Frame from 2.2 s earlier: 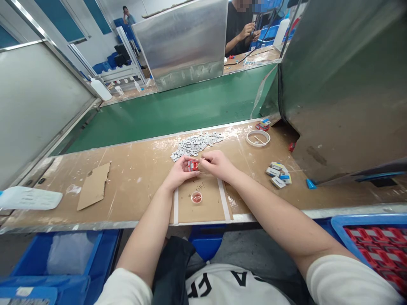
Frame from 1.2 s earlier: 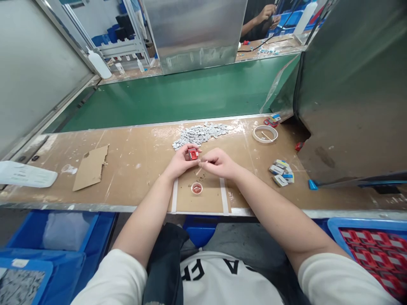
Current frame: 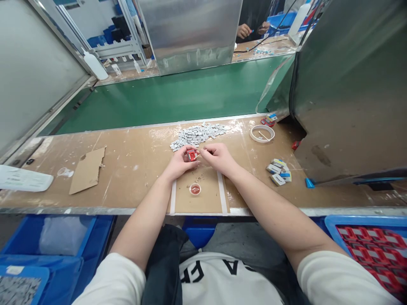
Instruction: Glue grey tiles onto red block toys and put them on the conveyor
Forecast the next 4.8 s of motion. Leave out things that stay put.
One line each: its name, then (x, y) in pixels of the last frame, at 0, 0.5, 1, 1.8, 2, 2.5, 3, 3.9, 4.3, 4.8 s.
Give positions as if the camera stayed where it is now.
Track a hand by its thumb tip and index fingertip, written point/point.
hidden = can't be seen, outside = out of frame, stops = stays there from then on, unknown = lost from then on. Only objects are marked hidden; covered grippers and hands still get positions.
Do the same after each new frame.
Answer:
thin wooden glue stick: (199, 151) (196, 183) (202, 151) (200, 153) (199, 153) (199, 153) (200, 153) (196, 184) stops
grey, yellow and blue block piece: hidden hidden hidden hidden hidden hidden hidden (273, 168) (237, 138) (198, 148)
left hand: (203, 165)/(196, 152) (201, 162)/(195, 150) (203, 165)/(198, 152) (203, 165)/(198, 153) (204, 165)/(198, 153) (204, 165)/(199, 153) (204, 165)/(198, 153) (201, 156)/(196, 146) (201, 157)/(197, 146) (200, 160)/(201, 148)
right hand: (200, 151)/(212, 157) (198, 188)/(208, 184) (201, 149)/(215, 156) (199, 151)/(213, 158) (199, 150)/(213, 158) (199, 155)/(210, 161) (201, 154)/(212, 159) (275, 161)/(277, 165) (234, 141)/(235, 139) (197, 146)/(193, 145)

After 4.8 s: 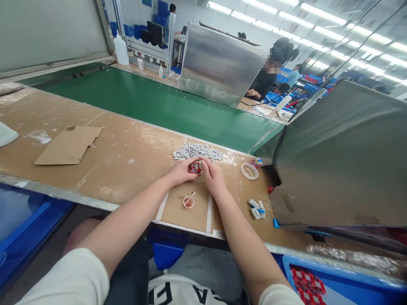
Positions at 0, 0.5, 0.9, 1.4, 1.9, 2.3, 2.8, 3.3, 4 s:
grey, yellow and blue block piece: (201, 164) (199, 168) (200, 165) (200, 174) (199, 180) stops
left hand: (198, 176)/(202, 165) (195, 177)/(200, 167) (197, 173)/(200, 160) (199, 175)/(200, 165) (197, 185)/(200, 168) (197, 185)/(200, 168) (197, 184)/(199, 168) (198, 182)/(200, 167) (198, 185)/(202, 174)
right hand: (202, 163)/(196, 160) (200, 165)/(195, 160) (201, 164)/(198, 154) (193, 181)/(195, 158) (192, 189)/(195, 162) (191, 189)/(196, 162) (192, 189)/(194, 163) (192, 187)/(194, 161) (190, 181)/(191, 163)

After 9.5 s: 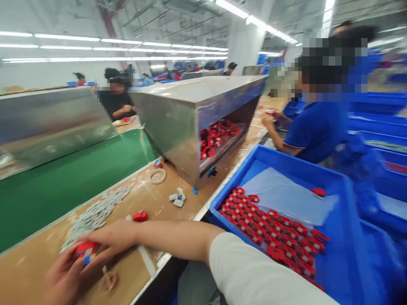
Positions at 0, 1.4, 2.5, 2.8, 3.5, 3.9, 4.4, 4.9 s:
red block toy car: (85, 251) (91, 205) (96, 202) (101, 198) (83, 208) (72, 231) (69, 237) (73, 227)
grey, yellow and blue block piece: (88, 258) (100, 203) (106, 199) (111, 196) (91, 204) (67, 241) (64, 246) (67, 238)
right hand: (90, 269)/(78, 252) (128, 184)/(113, 192) (131, 181)/(112, 199) (130, 182)/(112, 197) (113, 193)/(104, 200) (91, 241)/(91, 224) (92, 244)/(97, 230) (94, 243)/(99, 223)

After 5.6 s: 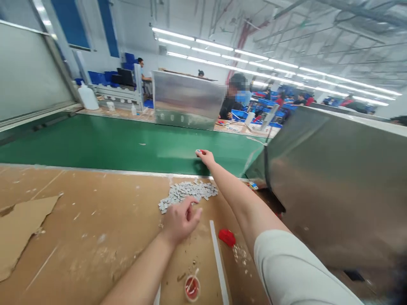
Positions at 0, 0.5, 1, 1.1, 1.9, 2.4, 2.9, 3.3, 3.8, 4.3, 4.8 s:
red block toy car: (201, 152) (218, 160) (254, 175) stops
red block toy car: (227, 237) (227, 237) (228, 235) (226, 236) (186, 219) (188, 210) (190, 210) (190, 210) (196, 223) stops
thin wooden glue stick: (194, 280) (194, 280) (194, 280) (194, 280) (194, 277) (199, 284) (207, 277) (203, 277) (211, 223) (207, 220) (211, 226)
grey, yellow and blue block piece: (198, 152) (216, 159) (254, 172) stops
left hand: (200, 210)/(198, 206) (202, 213)/(202, 211) (201, 216)/(198, 220) (203, 220)/(201, 221) (190, 205)/(187, 213) (200, 210)/(191, 204) (202, 218)/(193, 198) (200, 216)/(194, 199) (200, 233)/(197, 218) stops

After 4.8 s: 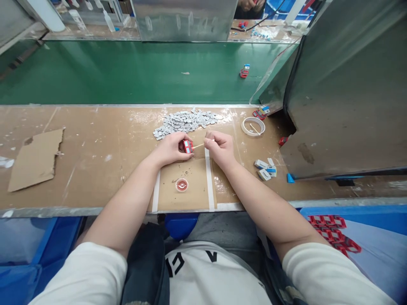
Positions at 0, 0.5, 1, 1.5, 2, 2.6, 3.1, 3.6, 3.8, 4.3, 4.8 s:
red block toy car: (186, 147) (186, 143) (181, 136) (183, 136) (185, 137) (184, 137) (185, 138) stops
thin wooden glue stick: (199, 146) (186, 181) (183, 184) stops
small grey tile: hidden hidden (203, 127) (204, 131) (194, 135) (191, 137) (192, 137) (195, 138) (194, 137) hidden hidden
left hand: (192, 155)/(190, 145) (192, 150)/(190, 141) (190, 141)/(186, 130) (191, 144)/(189, 131) (191, 144)/(191, 129) (192, 145)/(190, 131) (194, 147)/(191, 131) (194, 145)/(194, 133) (194, 145)/(193, 132) (195, 151)/(195, 136) (193, 146)/(193, 131)
right hand: (201, 138)/(213, 149) (183, 186)/(198, 179) (203, 128)/(203, 129) (202, 128)/(200, 130) (196, 136)/(191, 137) (193, 137)/(190, 139) (194, 137)/(192, 140) (197, 138)/(195, 137) (195, 138)/(195, 138) (194, 141)/(194, 149) (193, 139)/(192, 146)

